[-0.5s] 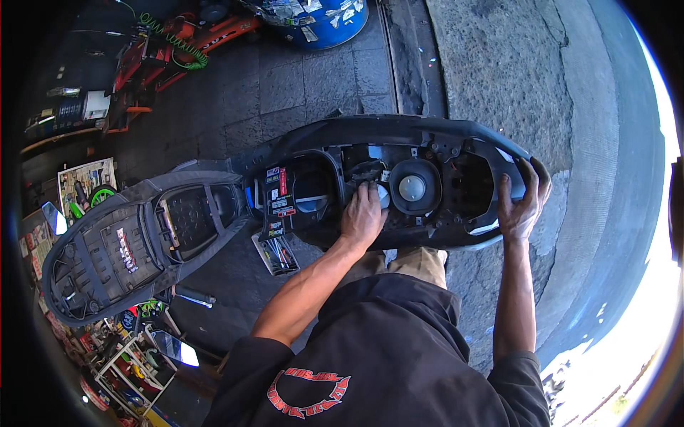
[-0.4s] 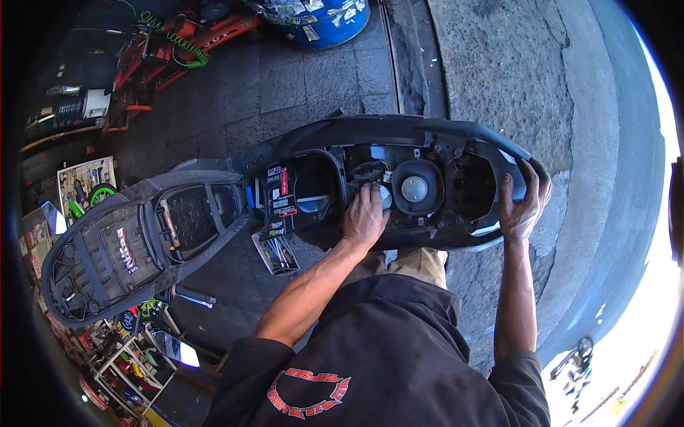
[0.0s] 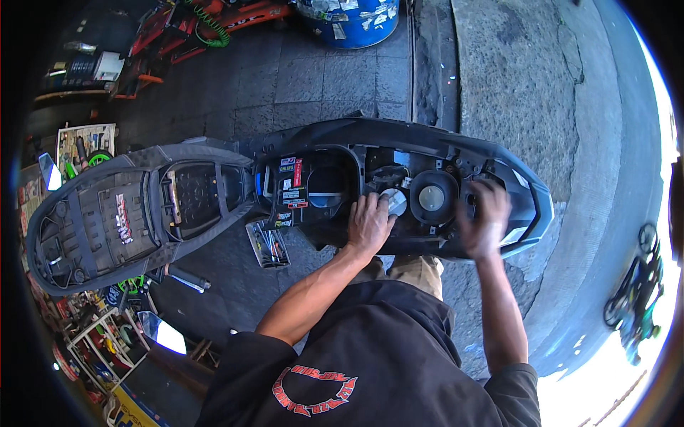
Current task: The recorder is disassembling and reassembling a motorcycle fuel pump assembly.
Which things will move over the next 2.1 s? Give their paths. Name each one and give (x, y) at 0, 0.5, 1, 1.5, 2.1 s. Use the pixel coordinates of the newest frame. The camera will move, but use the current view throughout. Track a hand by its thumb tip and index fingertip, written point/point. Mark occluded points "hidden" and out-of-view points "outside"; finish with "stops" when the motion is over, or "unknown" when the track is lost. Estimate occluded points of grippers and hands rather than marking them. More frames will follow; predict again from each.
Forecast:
right hand: (465, 203)/(476, 183) (418, 193)/(423, 170) (420, 202)/(426, 185) (418, 200)/(424, 186) (417, 196)/(425, 183)

